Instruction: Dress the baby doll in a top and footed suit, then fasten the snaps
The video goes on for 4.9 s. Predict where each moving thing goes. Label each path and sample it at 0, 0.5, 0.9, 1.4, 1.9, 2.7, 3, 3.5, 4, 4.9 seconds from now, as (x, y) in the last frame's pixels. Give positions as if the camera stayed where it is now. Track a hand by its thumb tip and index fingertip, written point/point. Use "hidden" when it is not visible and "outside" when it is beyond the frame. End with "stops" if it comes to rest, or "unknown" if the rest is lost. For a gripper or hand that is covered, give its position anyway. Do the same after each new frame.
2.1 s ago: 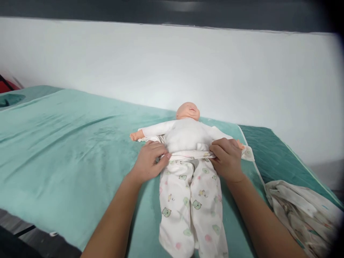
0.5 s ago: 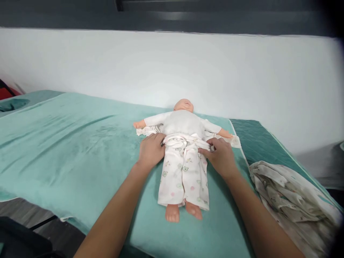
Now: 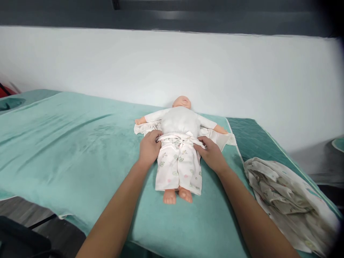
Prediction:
baby doll: (181, 129) (181, 129) (181, 129) (181, 129) (181, 129) (181, 129) (181, 129) (176, 136) (178, 130) (100, 112)
green and pink patterned baby pants: (179, 163) (178, 167) (178, 168) (179, 171) (178, 178) outside hidden (128, 188) (139, 176) (139, 176)
left hand: (159, 142)/(163, 137) (156, 156)/(161, 153) (157, 156)/(161, 152) (168, 206)/(164, 167) (170, 195)/(164, 177) unknown
right hand: (194, 145)/(195, 142) (191, 157)/(197, 156) (188, 172)/(192, 162) (190, 164)/(193, 162) (184, 209)/(191, 192) unknown

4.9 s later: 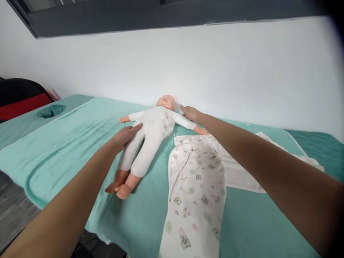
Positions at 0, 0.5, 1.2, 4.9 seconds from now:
green and pink patterned baby pants: (196, 197) (192, 223) hidden hidden
white baby top: (236, 169) (257, 166) hidden hidden
left hand: (143, 124)/(141, 129) (211, 175)/(208, 165) unknown

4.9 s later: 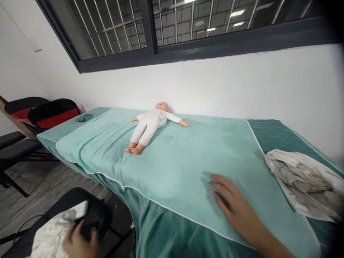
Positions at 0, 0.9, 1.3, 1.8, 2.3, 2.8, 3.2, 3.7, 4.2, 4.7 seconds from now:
white baby top with teal print: (306, 186) (262, 175) (229, 174) (219, 180) (219, 173) (219, 170) (206, 160) (207, 154) (209, 162) (209, 165)
white baby pants with teal print: hidden (242, 156) (215, 158) (211, 158) (309, 149) (311, 184) stops
right hand: (219, 193)/(211, 183) (272, 152)/(263, 146) (236, 147)/(234, 139) (213, 162)/(214, 153) (307, 149)/(318, 141) (274, 167)/(294, 148) (226, 139)/(222, 140) (298, 145)/(286, 143) (243, 141)/(240, 134) (218, 147)/(226, 144)

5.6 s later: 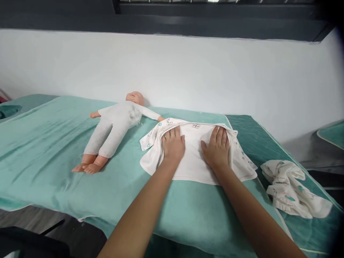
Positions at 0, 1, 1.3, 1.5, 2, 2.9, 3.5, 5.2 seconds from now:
white baby top with teal print: (193, 153) (198, 160) (194, 157) (195, 158) (195, 157) (198, 160) stops
left hand: (183, 135)/(178, 124) (174, 142)/(178, 139) (148, 146)/(146, 137) (143, 136)/(145, 133) (151, 151)/(148, 152) (170, 165)/(172, 162) (180, 171)/(180, 168) (173, 167)/(176, 165)
right hand: (204, 141)/(217, 127) (180, 138)/(180, 132) (165, 135)/(167, 129) (167, 137)/(168, 134) (170, 137)/(169, 137) (184, 136)/(179, 134) (187, 137)/(184, 136) unknown

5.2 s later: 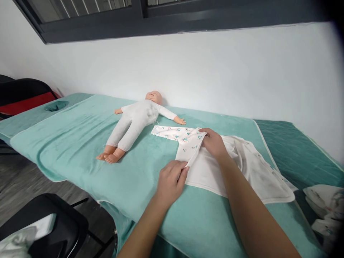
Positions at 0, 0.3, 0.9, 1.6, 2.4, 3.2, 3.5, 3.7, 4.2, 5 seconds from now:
white baby top with teal print: (218, 165) (210, 165) (207, 165) (206, 163) (206, 160) (207, 161) (207, 163) (203, 159) (204, 157) (199, 155)
left hand: (185, 169)/(189, 167) (168, 157)/(170, 156) (160, 160)/(156, 153) (161, 162)/(158, 155) (165, 136)/(165, 134) (185, 128)/(186, 126) (218, 142)/(222, 141) (247, 140)/(240, 138) (244, 134)/(234, 131) (247, 141)/(235, 123)

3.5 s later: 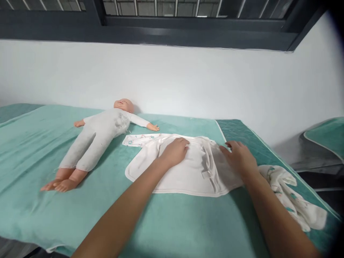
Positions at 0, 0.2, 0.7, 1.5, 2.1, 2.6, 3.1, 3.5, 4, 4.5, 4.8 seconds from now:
white baby top with teal print: (182, 168) (178, 164) (177, 163) (175, 161) (175, 162) (175, 162) (175, 161) (176, 160) (177, 161) stops
left hand: (188, 146)/(191, 145) (210, 141)/(205, 140) (207, 136)/(200, 134) (210, 141)/(200, 127) (213, 141)/(201, 128) (211, 141)/(201, 129) (211, 141)/(202, 129) (211, 143)/(200, 127) (206, 141)/(202, 131) (211, 144)/(211, 141) (212, 148)/(211, 142)
right hand: (220, 146)/(223, 144) (224, 154)/(226, 157) (222, 165)/(220, 161) (238, 145)/(241, 148) (236, 148)/(242, 149) (237, 149)/(241, 151) (236, 150)/(239, 152) (242, 142)/(244, 140) (229, 145)/(227, 143) (223, 152)/(223, 154) (230, 155)/(227, 151)

